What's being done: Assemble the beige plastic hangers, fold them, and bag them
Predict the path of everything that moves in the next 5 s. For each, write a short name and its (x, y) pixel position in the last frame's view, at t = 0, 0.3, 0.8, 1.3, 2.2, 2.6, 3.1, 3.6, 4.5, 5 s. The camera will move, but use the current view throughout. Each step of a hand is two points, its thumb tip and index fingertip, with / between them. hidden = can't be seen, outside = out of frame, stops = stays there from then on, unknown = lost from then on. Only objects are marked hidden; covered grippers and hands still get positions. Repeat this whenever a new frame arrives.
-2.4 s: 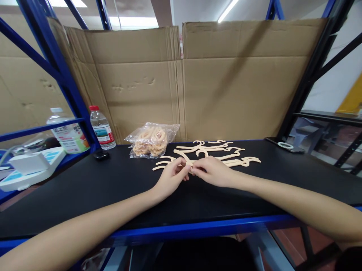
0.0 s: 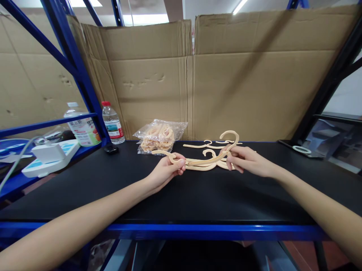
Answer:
beige folding plastic hanger: (225, 154) (227, 153) (228, 156) (227, 158) (225, 160) (224, 154) (229, 149) (215, 162) (215, 159) (216, 159)
small beige hanger end piece: (167, 155) (171, 155) (173, 156) (174, 157) (168, 156) (164, 159) (172, 155) (169, 163) (174, 160) (171, 160)
left hand: (188, 163)/(185, 162) (189, 165)/(184, 165) (188, 166)/(183, 167) (188, 171)/(182, 169) (188, 169)/(179, 167) (189, 167)/(180, 166) (194, 187)/(196, 190) (196, 189)/(204, 173) (202, 184)/(202, 165) (200, 182)/(206, 171)
right hand: (227, 158)/(223, 160) (228, 155)/(223, 158) (228, 157)/(232, 168) (227, 159)/(227, 169) (224, 162)/(222, 169) (223, 157)/(220, 160) (227, 148)/(227, 152) (215, 163)/(217, 164) (214, 161)/(212, 152) (229, 138)/(225, 139)

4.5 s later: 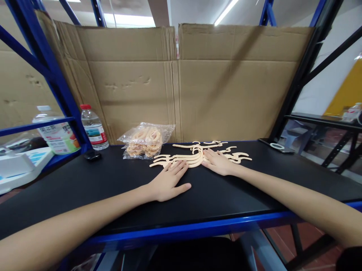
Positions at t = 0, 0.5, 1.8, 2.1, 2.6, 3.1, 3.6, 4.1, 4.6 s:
beige folding plastic hanger: (198, 146) (198, 146) (198, 146) (198, 146) (198, 146) (199, 147) (207, 139) (206, 152) (208, 150)
small beige hanger end piece: (212, 142) (211, 142) (195, 138) (178, 161) (180, 166) (174, 164) (172, 164) (170, 164) (167, 152)
left hand: (190, 186)/(190, 167) (187, 184)/(194, 172) (186, 175)/(191, 165) (185, 168)/(186, 162) (187, 169)/(186, 170) (181, 161)/(178, 165) (184, 166)/(183, 164) (186, 178)/(178, 171) (183, 166)/(179, 164)
right hand: (201, 163)/(200, 153) (216, 140)/(213, 140) (197, 139)/(196, 139) (183, 165)/(182, 167) (184, 157)/(181, 158) (203, 148)/(203, 149) (205, 141)/(206, 141) (215, 156)/(212, 159) (214, 156)/(209, 153)

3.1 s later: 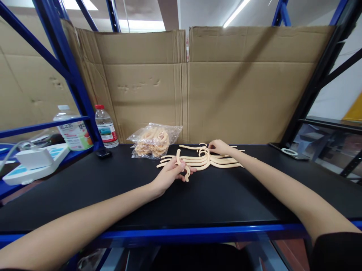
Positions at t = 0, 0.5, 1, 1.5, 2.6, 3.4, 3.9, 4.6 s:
beige folding plastic hanger: (205, 148) (215, 141) (214, 155) (216, 152) (226, 150) (222, 151) (221, 153) (217, 153)
small beige hanger end piece: (183, 166) (181, 165) (179, 165) (176, 153) (175, 150) (173, 152) (171, 152) (164, 154)
left hand: (188, 162)/(185, 166) (192, 168)/(190, 166) (193, 179)/(185, 173) (190, 167)/(186, 165) (186, 160)/(184, 163) (186, 161)/(181, 163) (185, 162)/(179, 164) (183, 160)/(175, 160)
right hand: (209, 150)/(209, 151) (212, 143)/(213, 143) (223, 159)/(219, 162) (222, 159)/(216, 156) (229, 155)/(229, 157) (227, 155)/(225, 157) (224, 158)/(224, 160) (220, 160)/(220, 158)

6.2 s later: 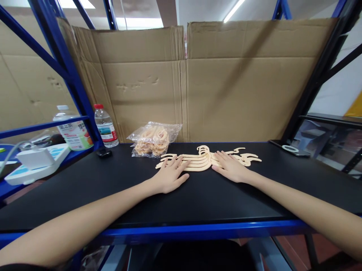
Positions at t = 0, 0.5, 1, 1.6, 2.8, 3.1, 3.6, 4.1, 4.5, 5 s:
beige folding plastic hanger: (210, 161) (210, 153) stops
beige folding plastic hanger: (211, 164) (210, 156) (210, 154) (210, 154) (210, 155) (210, 155) (209, 155) (209, 156) (208, 159) (209, 159)
small beige hanger end piece: (161, 165) (167, 156) (167, 154) (168, 154) (173, 156) (173, 156) (165, 157) hidden hidden hidden
beige folding plastic hanger: (209, 158) (209, 151) stops
beige folding plastic hanger: (208, 155) (209, 148) stops
left hand: (189, 175)/(190, 161) (194, 164)/(192, 153) (192, 163)/(192, 152) unknown
right hand: (212, 166)/(215, 154) (212, 155)/(214, 148) (211, 155)/(213, 147) (211, 155)/(213, 147) (217, 152)/(214, 151) (221, 150)/(217, 148) (226, 157)/(220, 151) (228, 160)/(224, 157) (229, 162)/(227, 163) (229, 164)/(228, 166)

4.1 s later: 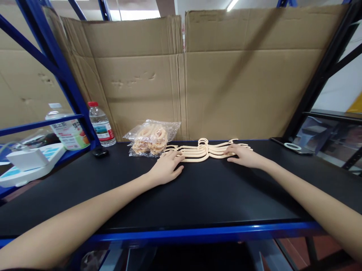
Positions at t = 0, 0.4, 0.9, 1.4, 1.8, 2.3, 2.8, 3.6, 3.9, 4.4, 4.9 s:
beige folding plastic hanger: (208, 155) (207, 158) (208, 159) (212, 165) (210, 171) (203, 156) (202, 154) (202, 159) (202, 174) (198, 172) (199, 170)
left hand: (182, 167)/(185, 160) (183, 166)/(186, 164) (182, 166)/(184, 165) (181, 166)/(182, 167) (183, 167)/(185, 168) (174, 155)/(183, 152) (178, 155)/(179, 149) (181, 150)/(177, 145) (192, 159)/(189, 153) (191, 158)/(187, 153) (193, 161)/(192, 155)
right hand: (228, 159)/(224, 156) (229, 162)/(226, 163) (229, 164)/(228, 166) (238, 166)/(235, 168) (233, 159)/(229, 161) (228, 149)/(223, 149) (227, 148)/(223, 149) (223, 148)/(222, 138) (214, 161)/(217, 159) (208, 176)/(197, 166) (209, 176)/(198, 165)

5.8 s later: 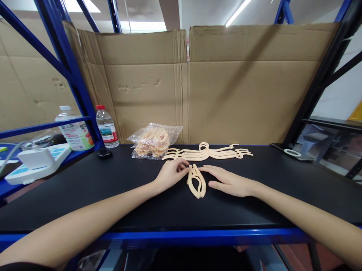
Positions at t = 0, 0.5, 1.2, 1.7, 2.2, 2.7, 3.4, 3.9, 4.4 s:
beige folding plastic hanger: (209, 155) (209, 155) (209, 155) (209, 155) (210, 155) (209, 153) (211, 149) (206, 151) (202, 149)
small beige hanger end piece: (170, 157) (170, 157) (170, 157) hidden hidden hidden (178, 141) (173, 150) (174, 155)
left hand: (190, 169)/(190, 166) (186, 173)/(192, 170) (186, 175)/(193, 172) (174, 164)/(176, 159) (175, 163)/(178, 161) (177, 163)/(178, 162) (182, 160)/(181, 150) (183, 162)/(184, 153) (182, 158)/(182, 153)
right hand: (209, 186)/(198, 170) (209, 186)/(198, 177) (210, 186)/(199, 179) (227, 157)/(222, 155) (229, 160)/(225, 157) (226, 158)/(227, 159) (229, 154)/(230, 154) (226, 158)/(220, 156) (230, 152)/(228, 153)

